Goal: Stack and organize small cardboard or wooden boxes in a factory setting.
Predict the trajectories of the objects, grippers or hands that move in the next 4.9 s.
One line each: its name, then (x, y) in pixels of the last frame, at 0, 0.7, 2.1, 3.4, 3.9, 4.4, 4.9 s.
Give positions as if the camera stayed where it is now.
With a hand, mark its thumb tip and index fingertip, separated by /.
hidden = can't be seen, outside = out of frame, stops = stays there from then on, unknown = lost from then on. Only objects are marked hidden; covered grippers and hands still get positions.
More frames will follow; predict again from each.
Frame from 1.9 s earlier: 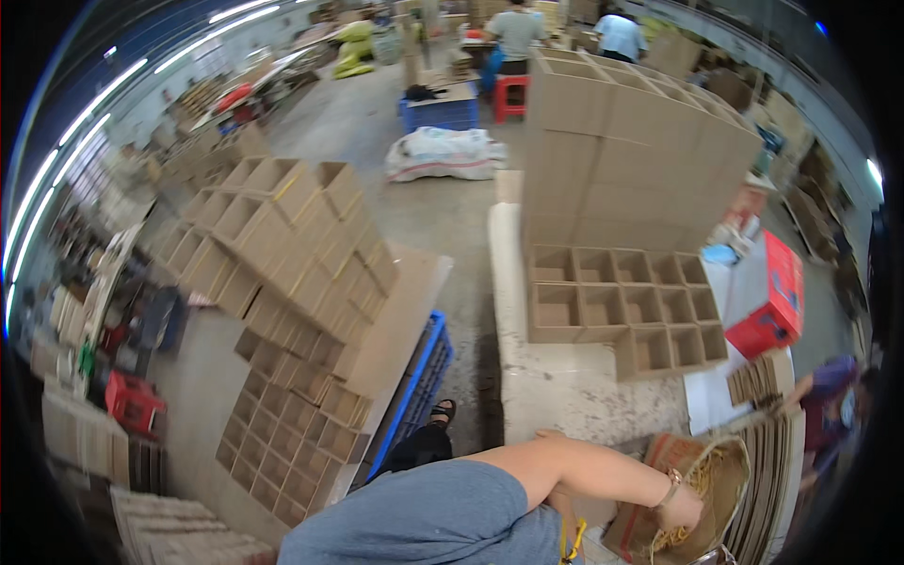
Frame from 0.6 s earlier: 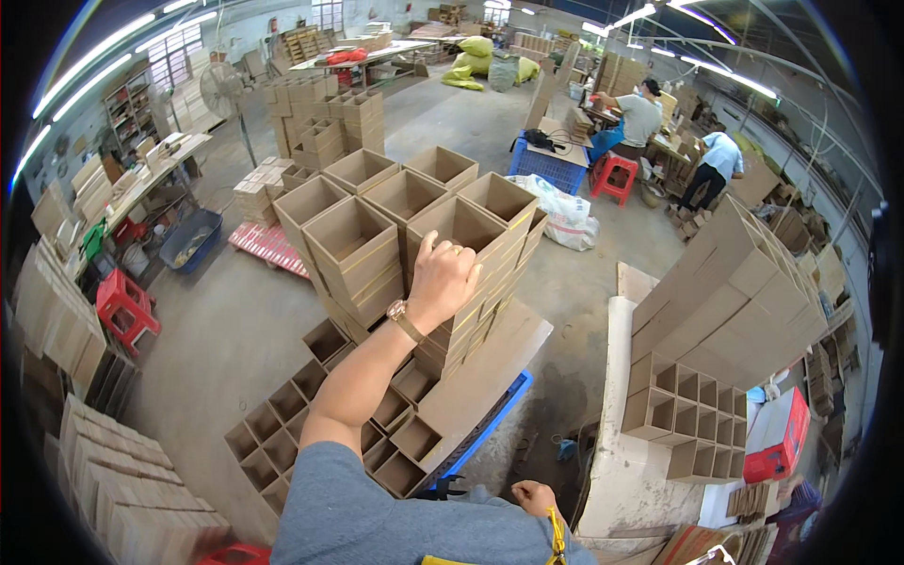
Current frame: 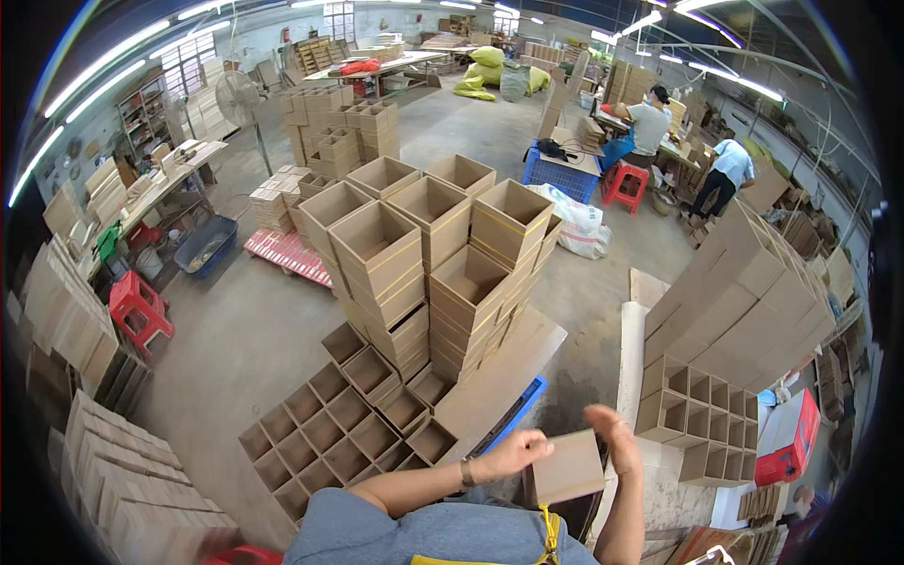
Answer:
small open cardboard box: (566, 469) (531, 490) (631, 499) (675, 471) (679, 463) stops
yellow rubber band: hidden (525, 487) (622, 489) hidden hidden hidden hidden
left hand: (548, 446)/(544, 453) (509, 460)/(506, 461) (616, 506)/(618, 501) (568, 436)/(559, 441) (563, 443)/(557, 441) (699, 479)/(709, 486) outside
right hand: (611, 424)/(590, 417) (529, 455)/(528, 444) (656, 481)/(646, 494) (661, 461)/(665, 458) (663, 453)/(669, 449) (644, 486)/(652, 483) outside/(617, 563)

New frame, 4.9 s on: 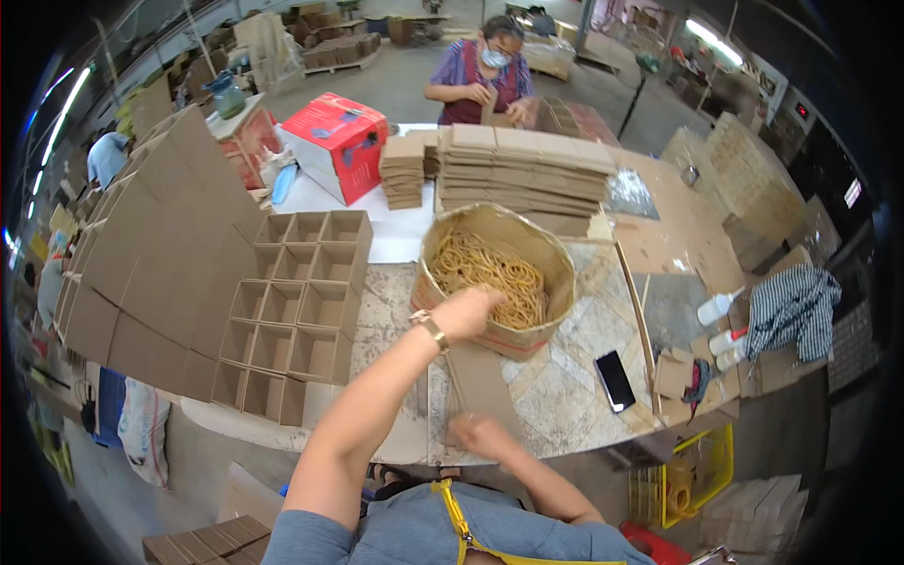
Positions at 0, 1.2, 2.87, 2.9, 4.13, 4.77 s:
paper tub of rubber bands: (494, 280) (565, 317) hidden hidden hidden (564, 301)
left hand: (488, 314)/(496, 300) (472, 404)/(489, 379) outside outside outside unknown
right hand: (460, 429)/(456, 424) (583, 370)/(585, 370) (251, 410)/(258, 409) (253, 400)/(261, 400) (463, 502)/(462, 497) (457, 477)/(454, 471)

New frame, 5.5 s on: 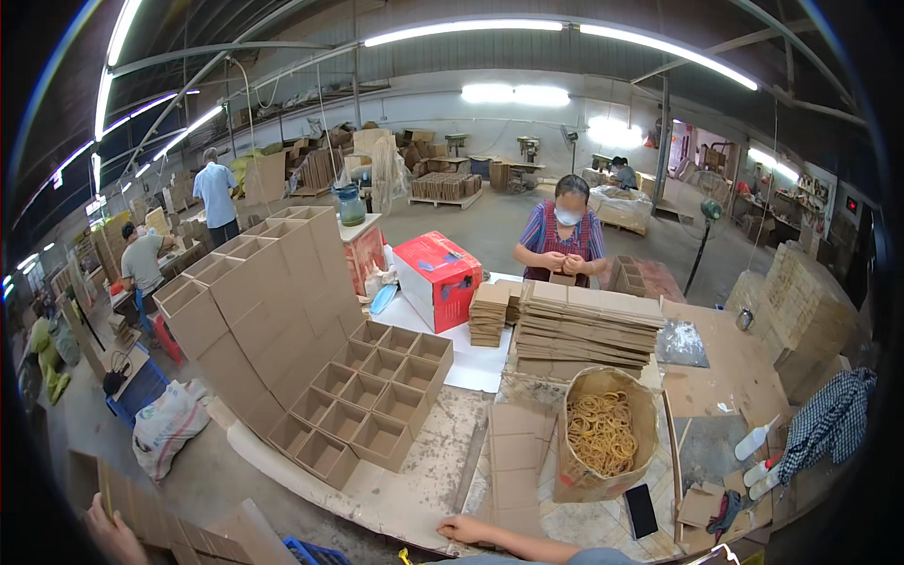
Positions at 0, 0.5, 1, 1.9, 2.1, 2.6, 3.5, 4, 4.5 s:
small open cardboard box: (264, 537) (419, 494) (438, 506) (417, 493) (424, 492) (408, 491) (450, 521) (424, 542) outside
small open cardboard box: (304, 556) (461, 515) (480, 513) (487, 517) (494, 517) (515, 465) stops
yellow rubber band: hidden hidden hidden (407, 489) (418, 490) (415, 487) (429, 506) (383, 525) outside
right hand: (438, 533)/(436, 530) (440, 454)/(427, 455) (479, 464)/(472, 486) (490, 480)/(482, 487) (497, 498)/(494, 495) (537, 454)/(537, 448) (423, 478)/(427, 503) (384, 510)/(404, 527) outside

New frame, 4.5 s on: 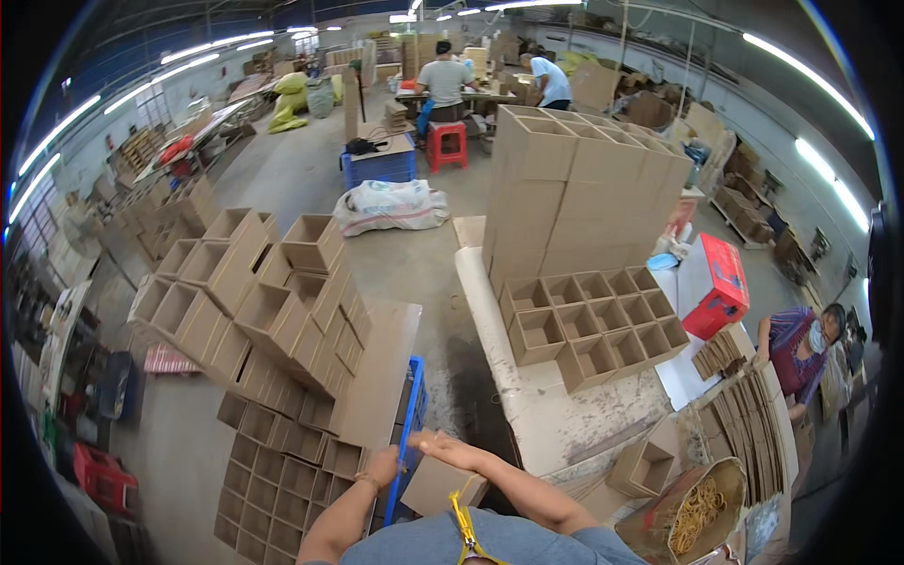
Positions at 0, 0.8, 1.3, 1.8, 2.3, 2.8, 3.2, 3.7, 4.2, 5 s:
small open cardboard box: (442, 486) (454, 492) (490, 485) (580, 439) (582, 430) (555, 436) (557, 381) (551, 367) (564, 358) (560, 368)
yellow rubber band: (404, 455) (441, 494) hidden hidden hidden hidden hidden hidden hidden hidden
left hand: (397, 461)/(398, 460) (444, 499)/(443, 496) (478, 511)/(465, 501) (513, 479)/(511, 471) (539, 438)/(539, 437) (511, 416)/(504, 414) (483, 415)/(483, 417) (468, 421)/(468, 422) (520, 410)/(525, 406) (643, 475)/(646, 475)
right hand: (419, 444)/(412, 445) (457, 443)/(465, 462) (493, 443)/(494, 463) (616, 399)/(599, 415) (557, 427)/(563, 424) (530, 461)/(532, 454) (530, 406)/(533, 402) (523, 384)/(526, 380) (530, 381)/(541, 370) (558, 508)/(558, 506)

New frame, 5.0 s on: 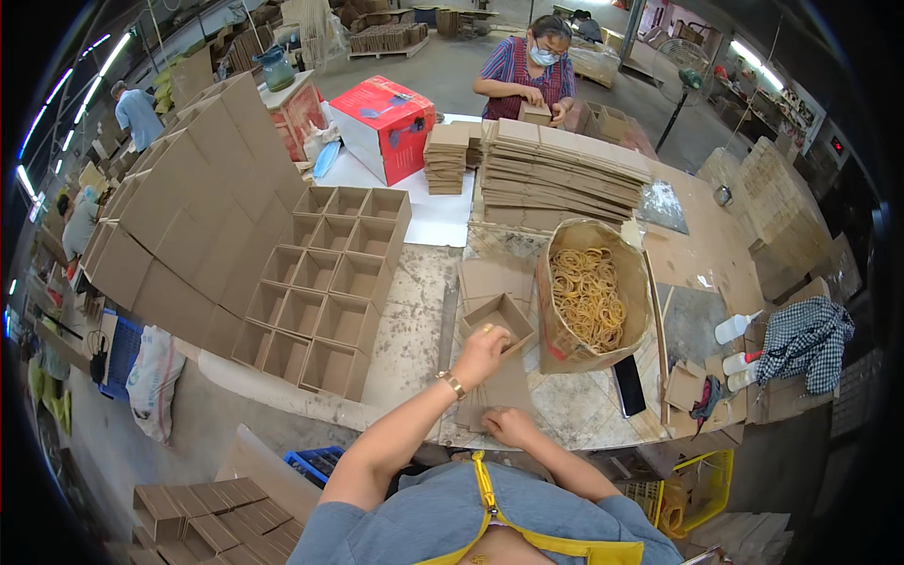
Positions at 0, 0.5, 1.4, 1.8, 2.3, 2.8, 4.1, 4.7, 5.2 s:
small open cardboard box: (499, 325) (499, 334) (488, 409) (479, 422) (468, 423) (478, 409) hidden hidden (449, 229)
left hand: (502, 340)/(506, 337) (590, 287)/(592, 280) (440, 397)/(434, 387) (451, 422)/(445, 408) (419, 413)/(420, 406) (401, 422)/(402, 421) (400, 443)/(396, 446) (366, 466)/(369, 474) (376, 444)/(393, 462)
right hand: (488, 424)/(487, 421) (471, 385)/(469, 372) (473, 366)/(477, 374) (456, 396)/(456, 399) (435, 397)/(442, 401) (456, 379)/(458, 382) (360, 405)/(370, 399) (356, 362)/(360, 356) (437, 235)/(444, 232)

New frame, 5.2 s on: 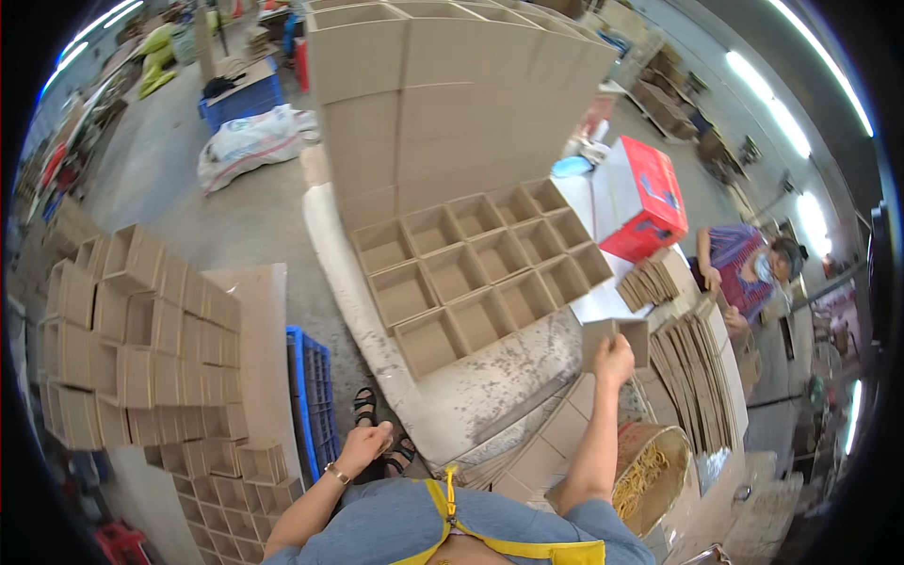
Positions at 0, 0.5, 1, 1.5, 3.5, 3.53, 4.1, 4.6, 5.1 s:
small open cardboard box: (614, 343) (597, 315) (606, 313) (610, 306) hidden hidden hidden hidden hidden
left hand: (388, 426)/(380, 448) (381, 378)/(375, 376) (407, 334)/(391, 316) (395, 335)/(384, 328) (275, 459)/(287, 461) (268, 463)/(280, 465) (217, 532)/(221, 529) (224, 548)/(227, 543) (200, 521)/(194, 506)
right hand: (605, 340)/(611, 343) (589, 319)/(595, 322) (591, 317)/(596, 321) (576, 314)/(587, 287) (331, 480)/(322, 466) (336, 479)/(329, 465) (108, 473)/(98, 463) (69, 422)/(63, 414) (202, 435)/(204, 438)

